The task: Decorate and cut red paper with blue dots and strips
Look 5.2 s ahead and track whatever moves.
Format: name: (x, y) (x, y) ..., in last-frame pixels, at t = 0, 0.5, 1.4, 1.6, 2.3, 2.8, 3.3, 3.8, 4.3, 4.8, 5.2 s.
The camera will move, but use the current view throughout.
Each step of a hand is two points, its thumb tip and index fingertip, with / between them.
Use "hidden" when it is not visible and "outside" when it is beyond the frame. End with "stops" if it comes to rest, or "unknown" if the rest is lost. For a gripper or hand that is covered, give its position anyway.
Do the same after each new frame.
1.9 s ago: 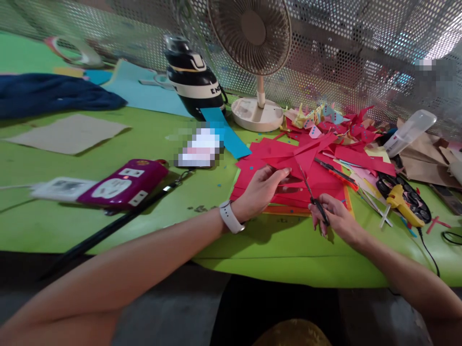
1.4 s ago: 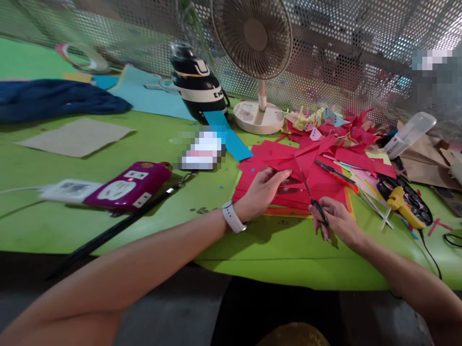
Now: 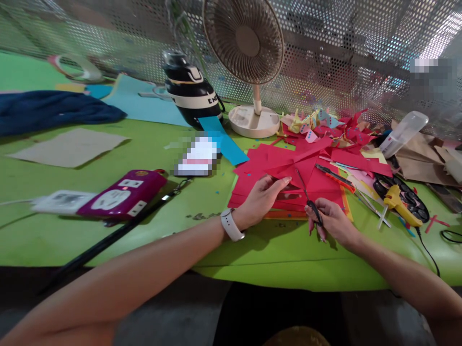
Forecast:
black-handled scissors: (309, 201) (309, 201) (309, 199) (322, 199) (354, 173) stops
folded red paper piece: (292, 178) (292, 179) (293, 177) (285, 170) (292, 179) (297, 181) (297, 179) (304, 189) (305, 189) (304, 186) (306, 190)
left hand: (295, 178)/(286, 189) (294, 181)/(284, 191) (296, 180)/(286, 190) (284, 170)/(276, 177) (291, 179)/(280, 184) (297, 183)/(281, 193) (295, 181)/(278, 190) (303, 191)/(299, 188) (299, 186)/(298, 178) (299, 183)/(296, 178) (301, 192)/(303, 182)
right hand: (300, 209)/(311, 215) (301, 208)/(309, 215) (304, 207)/(309, 215) (315, 204)/(322, 205) (358, 177)/(362, 178) (332, 183)/(323, 173) (335, 183)/(332, 160) (321, 203)/(307, 199) (320, 200)/(309, 197) (315, 192)/(313, 194) (318, 193)/(314, 196)

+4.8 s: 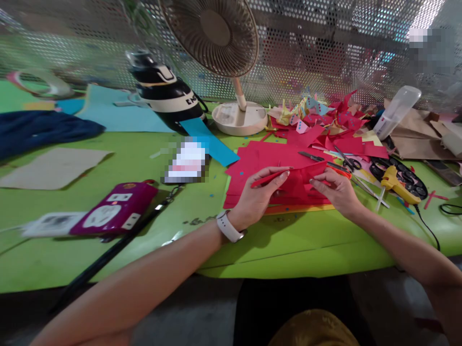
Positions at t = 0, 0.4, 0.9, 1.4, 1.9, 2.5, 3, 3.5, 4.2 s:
folded red paper piece: (297, 178) (300, 181) (302, 190) (299, 199) (299, 198) (299, 198) (299, 199) (299, 200) (299, 195)
left hand: (291, 175)/(289, 170) (295, 184)/(296, 174) (285, 173)/(299, 179) (299, 199)/(303, 188) (302, 199)/(302, 189) (303, 199)/(304, 186) (305, 202)/(296, 200) (305, 203)/(292, 204) (302, 198)/(296, 199)
right hand: (310, 182)/(308, 184) (312, 183)/(310, 186) (312, 189)/(311, 192) (307, 197)/(308, 201) (307, 196)/(308, 196) (304, 197)/(309, 197) (304, 197)/(309, 197) (304, 200)/(308, 200) (302, 195)/(308, 191)

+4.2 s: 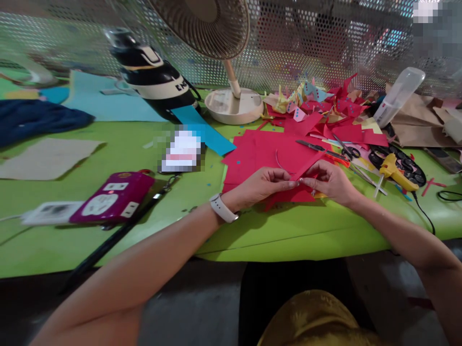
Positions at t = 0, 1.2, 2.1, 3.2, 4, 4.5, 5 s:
left hand: (299, 186)/(294, 187) (301, 183)/(300, 183) (294, 173)/(293, 173) (295, 175)/(296, 176) (299, 177)/(299, 178) (300, 179)/(300, 181) (299, 178)/(299, 182)
right hand: (299, 182)/(305, 179) (300, 176)/(310, 181) (303, 178)/(304, 168) (311, 173)/(304, 174) (307, 176)/(306, 179) (303, 178)/(306, 177) (301, 179)/(307, 179)

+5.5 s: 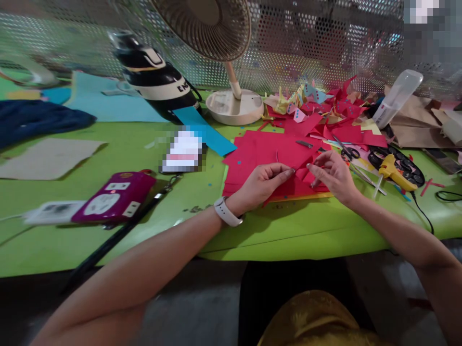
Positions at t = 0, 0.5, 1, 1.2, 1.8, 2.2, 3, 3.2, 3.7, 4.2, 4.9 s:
folded red paper piece: (298, 174) (296, 177) (297, 178) (297, 178) (298, 178) (297, 177) (296, 181) (296, 181) (296, 180) (296, 182) (287, 155)
left hand: (297, 173)/(295, 178) (298, 175)/(297, 177) (298, 176)/(298, 177) (299, 177)/(298, 180) (300, 177)/(299, 181) (300, 176)/(299, 180) (299, 179)/(296, 185) (298, 179)/(296, 184) (298, 179)/(295, 185) (300, 177)/(296, 182) (279, 156)/(275, 159)
right hand: (308, 166)/(315, 165) (302, 172)/(309, 180) (303, 173)/(310, 179) (302, 173)/(309, 180) (303, 174)/(310, 179) (303, 174)/(310, 178) (299, 180)/(308, 184) (298, 180)/(307, 185) (304, 169)/(308, 186) (297, 179)/(304, 185) (321, 152)/(322, 158)

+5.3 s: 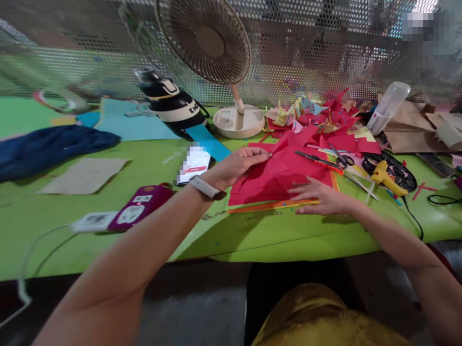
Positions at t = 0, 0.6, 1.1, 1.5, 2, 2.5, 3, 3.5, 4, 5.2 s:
folded red paper piece: (280, 159) (299, 175) (299, 179) (300, 184) (300, 183) (301, 181) (301, 181) (302, 183) (301, 185) (294, 182)
left hand: (273, 158)/(271, 161) (297, 174)/(294, 178) (294, 179)/(298, 176) (302, 204)/(300, 183) (303, 204)/(300, 183) (302, 204)/(300, 182) (303, 204)/(300, 182) (304, 202)/(300, 181) (304, 202)/(301, 181) (282, 179)/(288, 178)
right hand: (296, 213)/(291, 203) (309, 178)/(303, 173) (309, 177)/(303, 173) (309, 178)/(303, 175) (306, 181)/(303, 175) (309, 177)/(303, 173) (307, 176)/(303, 173) (308, 181)/(309, 177) (304, 180)/(309, 177) (301, 189)/(315, 192)

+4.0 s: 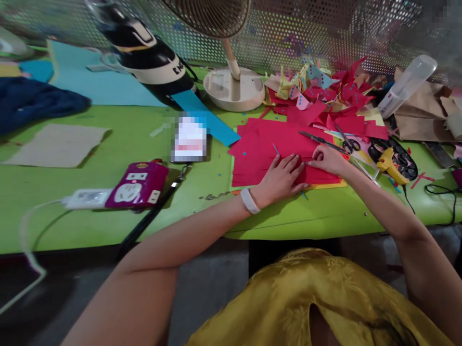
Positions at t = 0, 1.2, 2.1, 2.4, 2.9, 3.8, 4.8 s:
folded red paper piece: (305, 167) (298, 165) (299, 164) (297, 164) stops
left hand: (307, 185)/(304, 163) (286, 161)/(291, 160) (295, 165)/(294, 162) (293, 161)/(292, 162) (292, 161)/(291, 164) (292, 164)/(291, 163) (293, 164)/(296, 160)
right hand: (307, 163)/(313, 160) (304, 172)/(319, 176) (300, 162)/(303, 166) (300, 161)/(302, 162) (301, 160)/(301, 160) (302, 160)/(299, 160) (301, 164)/(295, 162)

